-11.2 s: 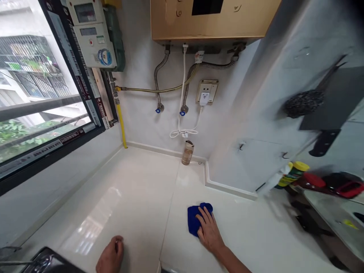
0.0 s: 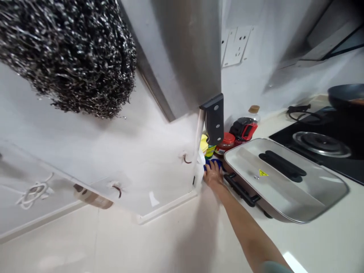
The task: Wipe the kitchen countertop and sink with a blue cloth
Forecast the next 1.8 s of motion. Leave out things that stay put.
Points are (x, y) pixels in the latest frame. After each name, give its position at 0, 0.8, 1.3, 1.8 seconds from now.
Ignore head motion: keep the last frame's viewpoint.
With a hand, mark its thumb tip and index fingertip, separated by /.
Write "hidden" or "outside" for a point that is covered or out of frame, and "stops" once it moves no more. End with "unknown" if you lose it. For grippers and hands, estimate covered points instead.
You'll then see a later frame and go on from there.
blue cloth: (213, 165) (215, 221) outside outside
right hand: (206, 172)/(205, 165) (207, 235)/(207, 219) outside outside

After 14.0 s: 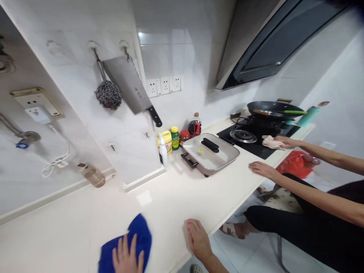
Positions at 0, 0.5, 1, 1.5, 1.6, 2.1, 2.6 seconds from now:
blue cloth: hidden (176, 226) outside outside outside outside (96, 233)
right hand: (192, 233)/(185, 228) (197, 233)/(192, 226) (197, 234)/(195, 229) (199, 234)/(196, 229) (199, 234)/(196, 230) (198, 235)/(196, 230) (196, 233)/(194, 229)

